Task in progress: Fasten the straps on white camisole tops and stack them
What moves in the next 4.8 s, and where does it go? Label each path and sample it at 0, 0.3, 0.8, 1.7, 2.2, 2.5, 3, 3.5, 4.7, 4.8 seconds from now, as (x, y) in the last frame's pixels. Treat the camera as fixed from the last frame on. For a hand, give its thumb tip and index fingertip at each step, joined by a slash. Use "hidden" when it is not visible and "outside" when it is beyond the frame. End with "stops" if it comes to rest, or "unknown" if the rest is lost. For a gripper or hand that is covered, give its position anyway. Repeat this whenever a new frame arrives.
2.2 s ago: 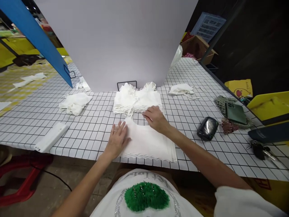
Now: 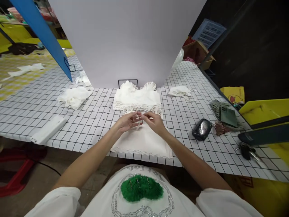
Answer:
white camisole top: (143, 140) (142, 142) (141, 138) (137, 135) (136, 136) (134, 136) (134, 137) (135, 137) (143, 136) (143, 136)
left hand: (137, 112)/(141, 114) (134, 110)/(137, 111) (132, 120)/(135, 123) (125, 128)/(125, 124) (125, 128)/(125, 128) (125, 128)/(126, 128) (125, 129)/(126, 129) (126, 129)/(125, 130) (131, 143)/(128, 125) (131, 139)/(127, 124)
right hand: (142, 116)/(141, 120) (133, 128)/(140, 132) (137, 117)/(135, 118) (135, 120)/(134, 120) (131, 123)/(131, 126) (128, 123)/(128, 125) (127, 124)/(127, 126) (128, 124)/(130, 127) unknown

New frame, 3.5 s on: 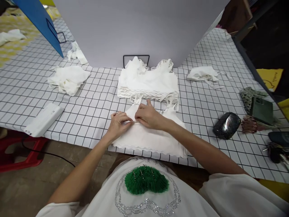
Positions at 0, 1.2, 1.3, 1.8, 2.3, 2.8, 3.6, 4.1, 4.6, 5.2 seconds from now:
white camisole top: (146, 136) (155, 134) (155, 134) (154, 132) (158, 134) (184, 150) (174, 151) (169, 140) (171, 139) (159, 136)
left hand: (133, 122)/(132, 123) (139, 137)/(135, 117) (139, 134)/(135, 116) (160, 106)/(158, 103) (161, 97)/(159, 95) (181, 116)/(186, 127) (184, 117)/(187, 125) (182, 133)/(178, 136) (176, 126)/(171, 126) (159, 125)/(158, 125)

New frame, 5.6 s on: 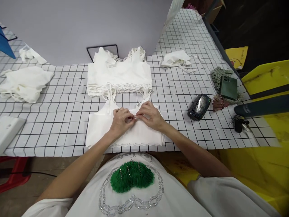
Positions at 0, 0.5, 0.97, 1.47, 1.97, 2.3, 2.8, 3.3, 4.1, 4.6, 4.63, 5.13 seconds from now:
white camisole top: (176, 59) (176, 59) (176, 59) (176, 59) (176, 59) (176, 59) (177, 57) (187, 22) (118, 90) (103, 76) (98, 78) (73, 75)
left hand: (135, 118)/(134, 120) (135, 118)/(134, 120) (136, 119)/(135, 121) (137, 121)/(135, 120) (128, 120)/(130, 108) (124, 138)/(126, 122) (112, 129)/(117, 120) unknown
right hand: (136, 115)/(137, 118) (136, 116)/(136, 119) (139, 115)/(139, 120) (142, 97)/(150, 102) (150, 92)/(145, 91) (136, 140)/(140, 117) (173, 61)/(173, 61) outside unknown

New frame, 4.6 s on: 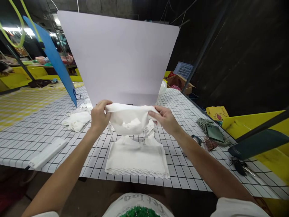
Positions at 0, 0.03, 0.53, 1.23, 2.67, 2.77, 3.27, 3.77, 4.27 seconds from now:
white camisole top: (131, 118) (129, 118) (119, 116) (139, 122) (136, 87) (136, 92) (137, 144) (137, 154) (137, 156)
left hand: (112, 111)/(114, 107) (111, 110)/(112, 108) (111, 100)/(115, 102) (119, 112)/(122, 101) (106, 78)/(100, 80) (106, 89)/(98, 90) (111, 148)/(113, 146) (107, 162)/(116, 159) (117, 144)/(119, 139)
right hand: (146, 116)/(146, 119) (143, 123)/(144, 124) (133, 130)/(135, 137) (129, 109)/(131, 112) (166, 87)/(170, 86) (167, 93)/(170, 94) (165, 147)/(164, 148) (170, 166)/(165, 161) (159, 147)/(159, 148)

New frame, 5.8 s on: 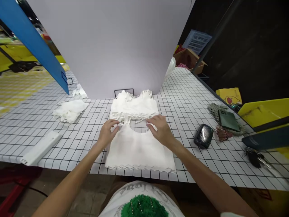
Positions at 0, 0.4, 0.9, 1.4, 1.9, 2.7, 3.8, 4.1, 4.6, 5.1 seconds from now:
left hand: (119, 125)/(120, 123) (119, 116)/(119, 117) (111, 117)/(114, 116) (118, 148)/(121, 145) (126, 133)/(123, 136) (119, 127)/(121, 130) (129, 125)/(127, 127) (129, 122)/(127, 123) (129, 141)/(127, 139) (130, 140)/(129, 142)
right hand: (148, 123)/(145, 123) (122, 113)/(125, 114) (120, 118)/(119, 117) (131, 142)/(131, 146) (123, 143)/(123, 140) (122, 146)/(126, 150) (128, 126)/(126, 126) (128, 117)/(129, 119) (132, 132)/(132, 135) (132, 135)/(134, 139)

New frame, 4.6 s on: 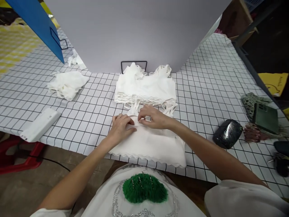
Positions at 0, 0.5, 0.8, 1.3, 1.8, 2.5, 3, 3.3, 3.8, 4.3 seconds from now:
white camisole top: (147, 142) (148, 143) (148, 144) (149, 141) (147, 139) (149, 140) (155, 145) (149, 139) stops
left hand: (135, 128)/(133, 126) (136, 128)/(135, 129) (136, 128)/(134, 130) (133, 130)/(130, 129) (126, 124)/(126, 118) (160, 108)/(160, 102) (181, 117)/(171, 115) (177, 156)/(184, 152) (173, 128)/(167, 128) (171, 122)/(167, 122)
right hand: (140, 121)/(140, 124) (139, 123)/(142, 127) (136, 123)/(138, 128) (130, 100)/(133, 102) (149, 79)/(145, 78) (171, 96)/(169, 98) (181, 114)/(177, 113) (176, 132)/(171, 138) (170, 139)/(171, 139) (168, 159)/(170, 159)

